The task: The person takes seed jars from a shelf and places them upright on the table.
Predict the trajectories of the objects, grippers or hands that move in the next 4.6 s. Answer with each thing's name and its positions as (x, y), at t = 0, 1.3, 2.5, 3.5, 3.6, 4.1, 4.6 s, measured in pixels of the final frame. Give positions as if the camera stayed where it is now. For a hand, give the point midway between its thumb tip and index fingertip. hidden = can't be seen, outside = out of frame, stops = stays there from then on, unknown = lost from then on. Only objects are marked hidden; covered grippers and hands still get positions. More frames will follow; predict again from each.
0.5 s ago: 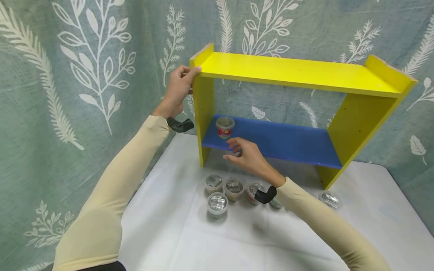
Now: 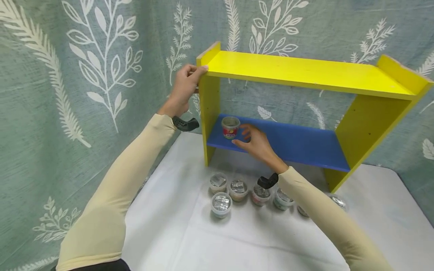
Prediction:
clear seed jar with red label: (231, 127) (230, 127) (237, 129) (244, 141) (245, 142) (249, 150) (253, 158)
right hand: (228, 134) (224, 121) (229, 124) (237, 137) (238, 139) (241, 146) (245, 154)

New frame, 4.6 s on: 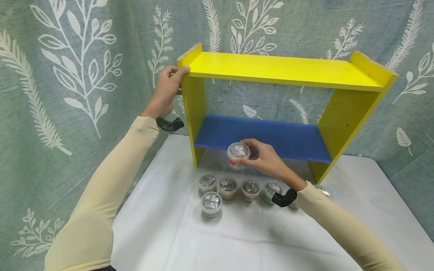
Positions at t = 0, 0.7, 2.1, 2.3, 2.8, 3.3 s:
clear seed jar with red label: (238, 155) (239, 166) (241, 197) (241, 199) (239, 208) (239, 209)
right hand: (230, 153) (231, 165) (234, 194) (233, 197) (230, 206) (230, 207)

